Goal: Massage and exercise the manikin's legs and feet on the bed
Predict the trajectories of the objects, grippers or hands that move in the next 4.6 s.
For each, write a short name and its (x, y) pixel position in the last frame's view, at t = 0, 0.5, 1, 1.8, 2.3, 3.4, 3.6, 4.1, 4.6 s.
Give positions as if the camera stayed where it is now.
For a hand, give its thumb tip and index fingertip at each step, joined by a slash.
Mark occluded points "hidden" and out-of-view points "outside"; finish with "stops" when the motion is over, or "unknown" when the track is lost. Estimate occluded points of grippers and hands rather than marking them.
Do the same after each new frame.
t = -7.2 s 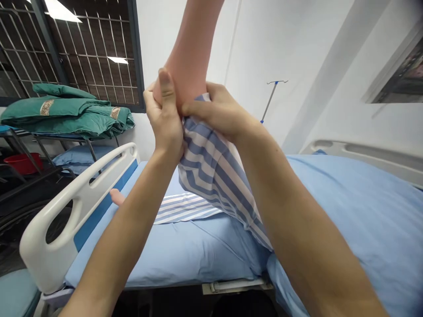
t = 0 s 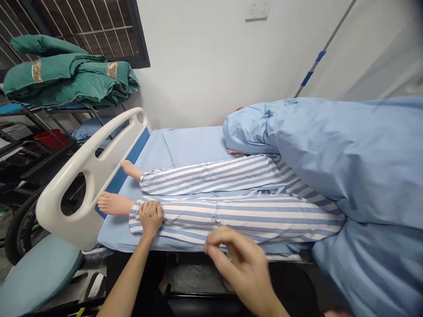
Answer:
manikin's right leg in striped pajamas: (213, 176) (213, 176) (211, 168) (221, 148) (242, 130) (220, 152) (220, 152) (232, 140) (246, 129)
left hand: (158, 205)/(161, 204) (161, 184)/(160, 180) (160, 180)/(162, 174) (169, 176)/(168, 167) (199, 175)/(195, 167) (151, 152)/(158, 145) (151, 154)/(157, 147) (174, 175)/(173, 165) (198, 178)/(194, 168)
right hand: (210, 243)/(205, 242) (207, 194)/(207, 195) (210, 185)/(209, 187) (212, 165)/(211, 164) (224, 159)/(232, 145) (202, 175)/(201, 167) (201, 174)/(201, 166) (212, 164)/(214, 148) (226, 154)/(232, 139)

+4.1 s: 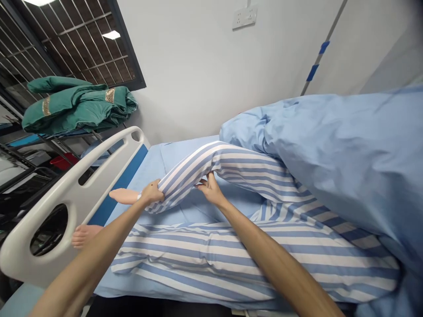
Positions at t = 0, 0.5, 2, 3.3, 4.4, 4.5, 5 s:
manikin's right leg in striped pajamas: (217, 158) (232, 143) (205, 171) (210, 161) (199, 185) stops
left hand: (162, 198)/(162, 185) (189, 200)/(185, 188) (139, 190)/(147, 172) (153, 188)/(154, 179) (148, 194)/(148, 186) stops
right hand: (200, 185)/(201, 166) (212, 174)/(218, 156) (194, 192)/(190, 184) (199, 190)/(198, 172) (191, 206)/(193, 199) (192, 205)/(195, 196) (193, 204)/(195, 194)

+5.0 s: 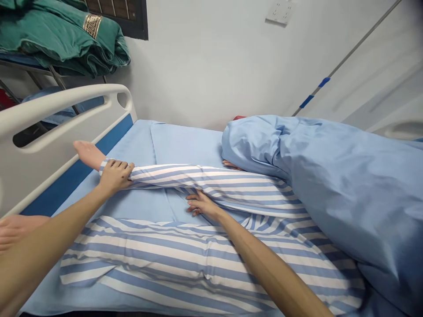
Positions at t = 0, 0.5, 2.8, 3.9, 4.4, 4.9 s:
manikin's left leg in striped pajamas: (208, 259) (208, 259) (208, 259) (207, 266) (263, 257) (295, 258)
manikin's right leg in striped pajamas: (200, 180) (198, 184) (200, 193) stops
left hand: (132, 179)/(133, 169) (133, 177)/(134, 168) (89, 262)/(112, 236) (92, 268)/(115, 237) (124, 276)/(138, 249) unknown
right hand: (189, 202)/(190, 190) (187, 206)/(187, 203) outside/(206, 312) outside/(233, 308) outside outside

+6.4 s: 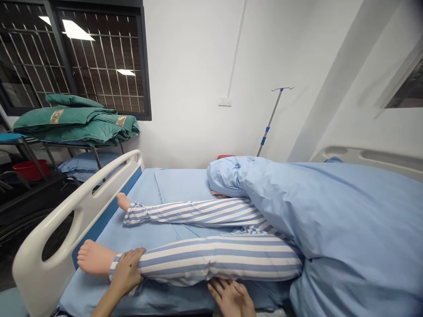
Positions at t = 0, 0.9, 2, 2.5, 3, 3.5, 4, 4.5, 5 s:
manikin's left leg in striped pajamas: (211, 257) (242, 221) (205, 266) (245, 228) (253, 223) (223, 242) (212, 255) (206, 258) (212, 251)
right hand: (235, 282)/(227, 276) (277, 257)/(258, 240) (222, 283)/(222, 281) (276, 248)/(265, 247) (287, 244)/(272, 243) (242, 261)/(239, 258) (222, 274)/(221, 270) (216, 278)/(216, 279) (219, 269)/(214, 265)

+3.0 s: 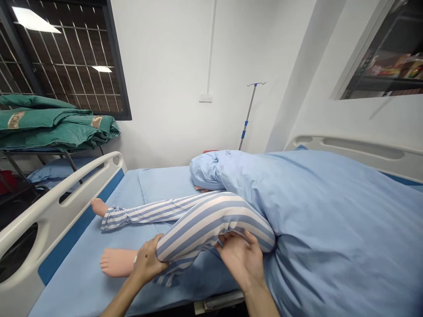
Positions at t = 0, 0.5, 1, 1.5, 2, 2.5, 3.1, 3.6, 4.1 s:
manikin's left leg in striped pajamas: (223, 213) (197, 234) (189, 248) (185, 252) (188, 245) (182, 257) (186, 259) stops
left hand: (161, 260)/(165, 237) (113, 270)/(124, 249) (97, 279)/(114, 258) (103, 273)/(116, 260) (101, 245)/(107, 239) (97, 268)/(110, 257) (106, 276)/(117, 259) (117, 276)/(125, 256) (126, 267)/(133, 253)
right hand: (244, 228)/(233, 229) (210, 250)/(208, 247) (195, 264)/(196, 261) (192, 269)/(192, 270) (193, 260)/(190, 257) (190, 272)/(190, 271) (191, 291)/(191, 294) (124, 288)/(128, 287) (99, 248)/(102, 239)

